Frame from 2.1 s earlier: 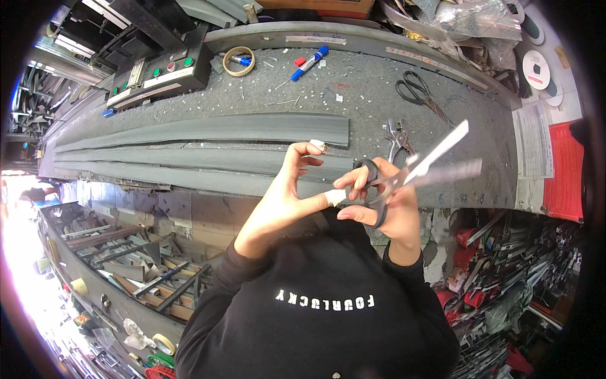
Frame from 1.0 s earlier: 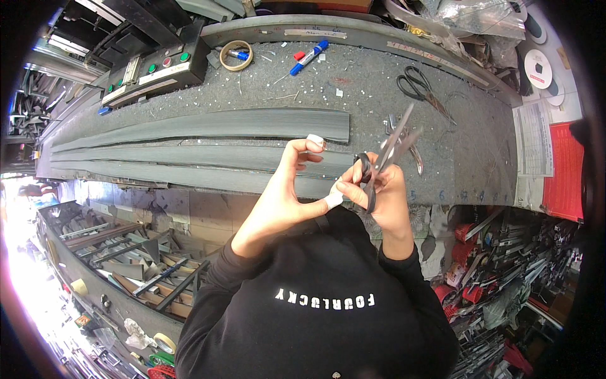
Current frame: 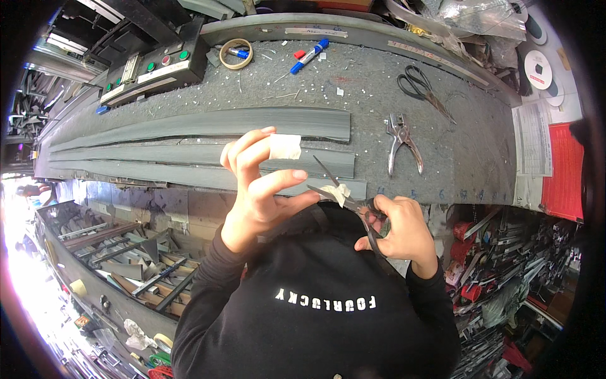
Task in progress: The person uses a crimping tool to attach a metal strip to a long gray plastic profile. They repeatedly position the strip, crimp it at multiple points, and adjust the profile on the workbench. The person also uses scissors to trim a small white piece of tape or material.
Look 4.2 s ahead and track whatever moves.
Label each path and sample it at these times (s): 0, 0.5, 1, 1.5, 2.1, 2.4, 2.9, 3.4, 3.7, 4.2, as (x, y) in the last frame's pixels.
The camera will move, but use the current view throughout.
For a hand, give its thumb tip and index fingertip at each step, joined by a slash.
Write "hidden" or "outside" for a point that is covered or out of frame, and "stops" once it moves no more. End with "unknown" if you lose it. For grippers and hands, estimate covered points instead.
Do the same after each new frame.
silver scissors with black handles: (356, 205) (351, 209) (355, 212) (359, 214) (357, 213) (357, 214) (360, 216) (475, 227) (485, 212) (401, 196)
small white tape scrap: (341, 192) (335, 195) (343, 199) (357, 207) (354, 203) (354, 203) (362, 208) (376, 196) (382, 191) (392, 182)
left hand: (326, 192)/(293, 170) (320, 196)/(312, 205) (327, 197)/(305, 199) (345, 204)/(330, 197) (342, 200)/(315, 180) (344, 202)/(317, 181) (352, 205)/(327, 176) (357, 208)/(352, 172) (331, 174)/(358, 181) (301, 206)/(340, 185)
right hand: (351, 249)/(375, 217) (354, 242)/(376, 224) (358, 247)/(377, 237) (351, 267)/(376, 231) (354, 256)/(378, 234) (357, 250)/(379, 235) (363, 251)/(386, 242) (471, 219)/(462, 222) (483, 215)/(462, 198) (398, 223)/(423, 207)

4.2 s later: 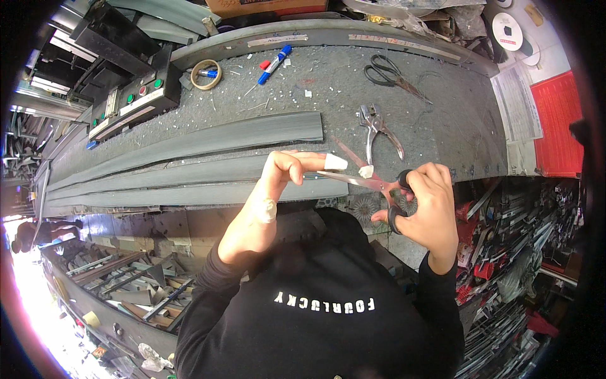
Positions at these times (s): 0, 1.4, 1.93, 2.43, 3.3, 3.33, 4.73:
silver scissors with black handles: (377, 184) (367, 232) (364, 239) (362, 239) (445, 175) (442, 168) (344, 99)
small white tape scrap: (365, 171) (347, 222) (345, 222) (348, 225) (459, 164) (463, 138) (323, 80)
left hand: (254, 203)/(304, 181) (299, 273)/(284, 242) (297, 279)/(282, 249) (306, 281)/(288, 250) (257, 158)/(285, 169) (258, 158)/(283, 169) (244, 163)/(275, 177)
right hand: (380, 211)/(402, 191) (390, 271)/(393, 244) (389, 275)/(390, 249) (385, 267)/(388, 254) (442, 169)/(441, 172) (430, 164)/(435, 165) (299, 182)/(294, 168)

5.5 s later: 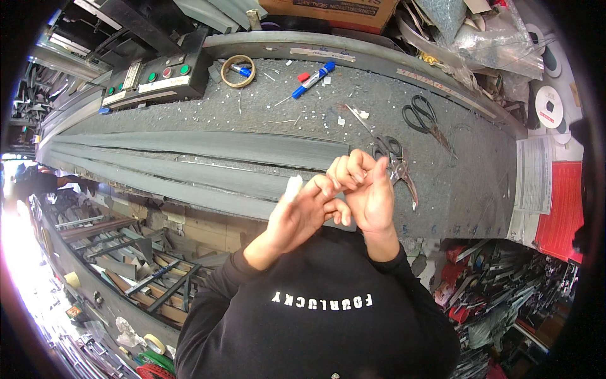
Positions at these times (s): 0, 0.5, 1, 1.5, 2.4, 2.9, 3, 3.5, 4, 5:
silver scissors with black handles: (377, 138) (377, 138) (365, 128) (348, 132) (287, 100) stops
metal crimping pliers: (401, 171) (401, 171) (401, 171) (401, 171) (401, 171) (401, 171) (401, 171) (401, 171) (396, 176) (361, 209)
bundle of long gray strips with shiny metallic face: (218, 171) (218, 171) (218, 171) (218, 171) (218, 171) (213, 173) (217, 172) (224, 177) (237, 176) (234, 181)
small white tape scrap: (364, 114) (357, 113) (362, 117) (353, 122) hidden hidden hidden hidden hidden hidden
left hand: (286, 177)/(332, 191) (343, 187)/(348, 168) (349, 169)/(350, 159) (361, 148)/(359, 136) (310, 136)/(310, 126) (236, 155)/(235, 155) (237, 158)/(236, 156) (220, 161)/(230, 161) (275, 195)/(271, 169) (276, 193)/(284, 186)
right hand: (380, 149)/(362, 186) (358, 116)/(355, 120) (362, 116)/(369, 113) (356, 121)/(357, 125) (465, 262)/(462, 261) (457, 245)/(446, 249) (454, 241)/(452, 246) (463, 232)/(461, 236) (372, 179)/(414, 175) (362, 225)/(351, 207)

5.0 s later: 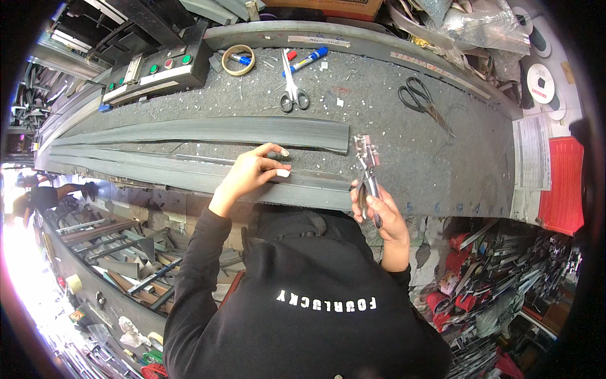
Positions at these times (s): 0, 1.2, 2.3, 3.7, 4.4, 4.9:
metal crimping pliers: (367, 169) (343, 186) (317, 215) (301, 204) (301, 208) (305, 208)
bundle of long gray strips with shiny metallic face: (237, 166) (238, 168) (255, 161) (263, 172) stops
left hand: (279, 175)/(287, 167) (276, 170)/(273, 170) (306, 168)/(308, 174) (306, 185)/(303, 193) (304, 187)/(301, 189) (304, 183)/(306, 185)
right hand: (368, 198)/(354, 183) (345, 213)/(326, 181) (318, 261)/(324, 227) (300, 246)/(306, 218) (293, 238)/(305, 220) (298, 248)/(311, 221)

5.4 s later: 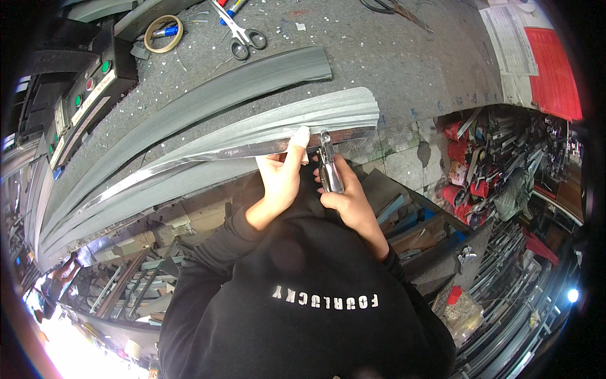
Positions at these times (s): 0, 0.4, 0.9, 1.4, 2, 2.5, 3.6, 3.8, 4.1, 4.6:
metal crimping pliers: (328, 159) (325, 157) (322, 164) (327, 160) (327, 160) (318, 172) (329, 166) (329, 165) (327, 166) (349, 140)
right hand: (322, 196)/(319, 160) (318, 192)/(316, 162) (314, 204)/(313, 157) (321, 198)/(316, 158) (320, 196)/(313, 165) (316, 208)/(310, 162) (317, 200)/(323, 160) (315, 199)/(320, 161) (315, 200)/(317, 157) (335, 200)/(327, 140)

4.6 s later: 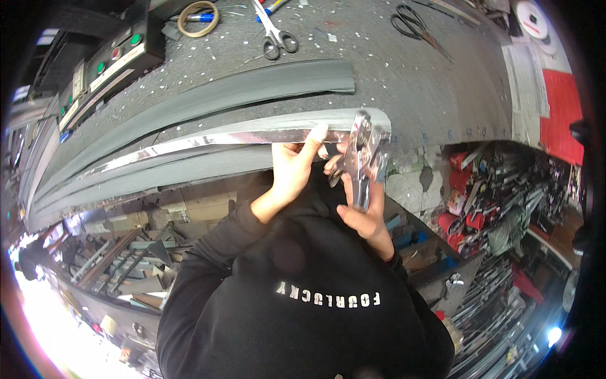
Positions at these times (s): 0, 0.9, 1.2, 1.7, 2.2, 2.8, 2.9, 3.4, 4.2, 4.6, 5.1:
metal crimping pliers: (363, 153) (367, 136) (369, 142) (190, 177) (131, 168) (129, 211) (123, 210) (109, 212) (126, 210) (122, 207) (123, 215)
bundle of long gray strips with shiny metallic face: (260, 134) (161, 148) (156, 151) (129, 162) (106, 175) (95, 179) (94, 183) (97, 187) (104, 187) (102, 183) (98, 184)
left hand: (322, 130)/(325, 138) (121, 153)/(128, 158) (107, 161)/(110, 165) (111, 164)/(118, 166) (119, 176)/(121, 176) (93, 178)/(96, 187) (94, 181)/(96, 188) (97, 194)/(103, 199) (105, 194)/(111, 201) (105, 190)/(109, 196) (100, 187)/(106, 189)
right hand: (341, 208)/(343, 150) (374, 185)/(345, 134) (375, 188)/(346, 141) (217, 224)/(182, 184) (136, 206)/(133, 169) (135, 236)/(129, 203) (125, 238)/(125, 205) (102, 234)/(111, 205) (121, 227)/(123, 218) (114, 226)/(123, 215) (117, 238)/(127, 214)

